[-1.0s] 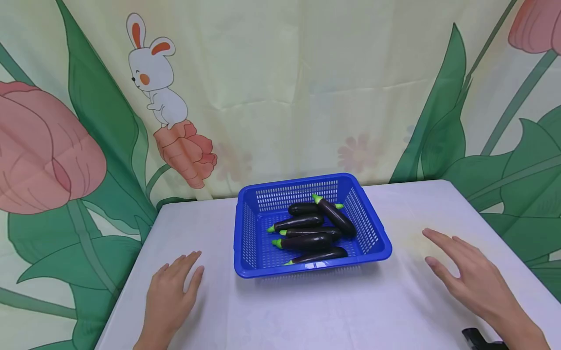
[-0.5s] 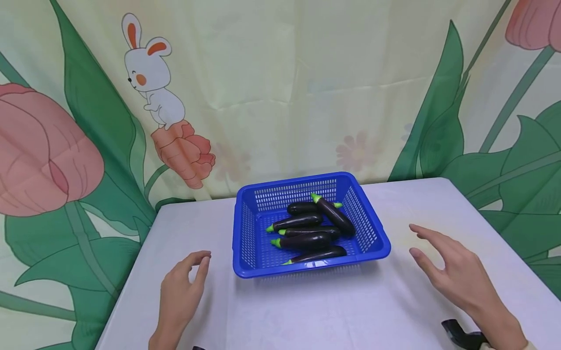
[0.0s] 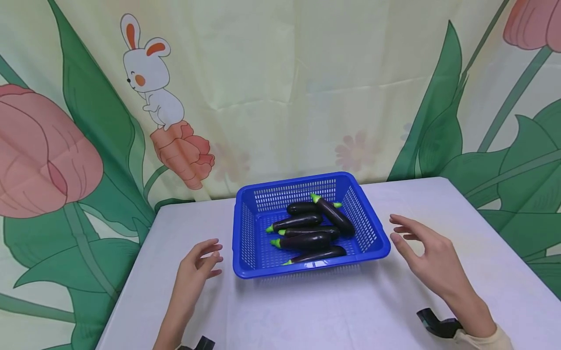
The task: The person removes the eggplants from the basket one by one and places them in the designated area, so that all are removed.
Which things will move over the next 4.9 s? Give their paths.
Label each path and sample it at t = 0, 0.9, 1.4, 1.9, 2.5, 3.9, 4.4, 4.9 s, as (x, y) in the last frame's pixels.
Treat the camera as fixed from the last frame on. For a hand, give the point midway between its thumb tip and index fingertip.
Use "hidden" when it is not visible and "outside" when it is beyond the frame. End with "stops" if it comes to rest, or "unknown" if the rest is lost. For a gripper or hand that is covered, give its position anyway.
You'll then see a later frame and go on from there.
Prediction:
dark purple eggplant: (304, 241) (304, 241) (304, 241) (304, 241) (302, 240) (315, 220) (343, 205) (373, 193)
left hand: (220, 247) (231, 236) stops
right hand: (394, 227) (364, 213) (340, 217) (316, 230) (307, 239) (329, 222) (357, 207) (386, 194)

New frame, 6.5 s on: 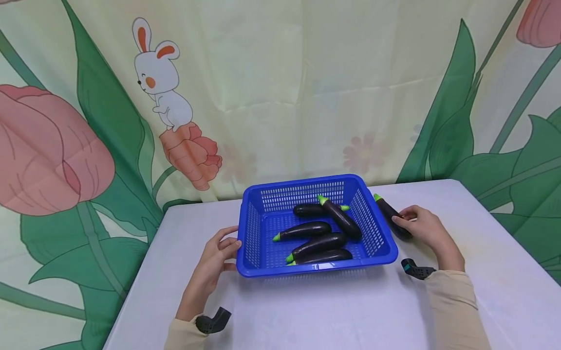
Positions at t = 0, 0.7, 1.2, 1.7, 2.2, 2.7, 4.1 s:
right hand: (403, 217) (403, 215) (405, 207) (394, 196) (378, 199) (359, 214) (327, 241)

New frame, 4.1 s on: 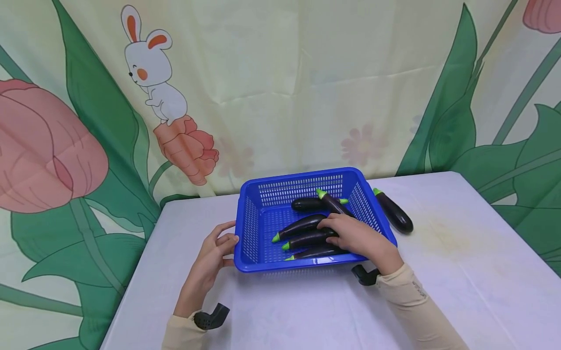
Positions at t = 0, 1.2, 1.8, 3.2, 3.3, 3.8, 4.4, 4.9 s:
dark purple eggplant: (314, 238) (313, 233) (318, 225) (352, 199) (357, 198) (379, 189) (401, 187) (409, 193)
right hand: (325, 236) (328, 233) (333, 229) (368, 204) (373, 201) (397, 194) (417, 191) (426, 196)

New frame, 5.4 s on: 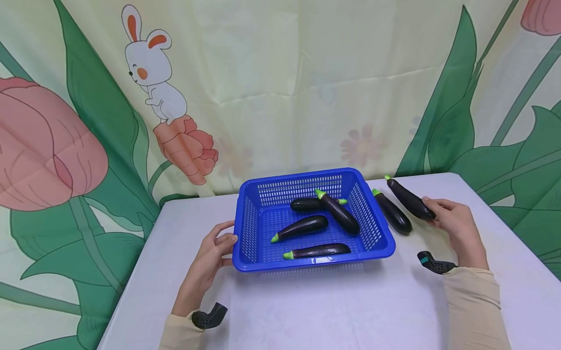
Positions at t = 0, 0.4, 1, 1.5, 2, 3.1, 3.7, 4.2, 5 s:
right hand: (425, 201) (428, 205) (423, 206) (423, 207) (426, 205) (412, 190) (397, 189) (375, 191) (344, 197)

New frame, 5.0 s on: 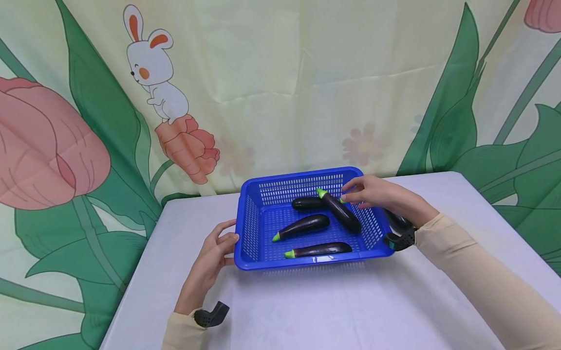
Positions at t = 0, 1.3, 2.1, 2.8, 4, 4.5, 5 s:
dark purple eggplant: (341, 211) (340, 212) (340, 211) (340, 207) (382, 201) (403, 197) (424, 194)
right hand: (345, 196) (336, 214) (337, 213) (339, 202) (388, 194) unknown

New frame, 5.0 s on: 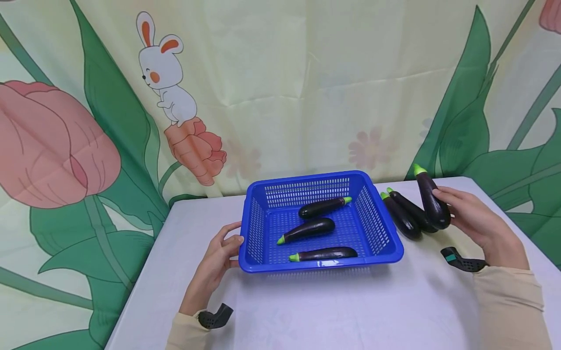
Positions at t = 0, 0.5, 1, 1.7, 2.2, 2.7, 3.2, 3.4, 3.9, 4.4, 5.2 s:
dark purple eggplant: (432, 198) (440, 195) (437, 197) (428, 203) (425, 204) (422, 206) (422, 206) (422, 205) (423, 206) (423, 206) hidden
right hand: (432, 191) (443, 188) (443, 188) (439, 194) (437, 196) (434, 197) (434, 196) (435, 196) (436, 185) (415, 185) (378, 205)

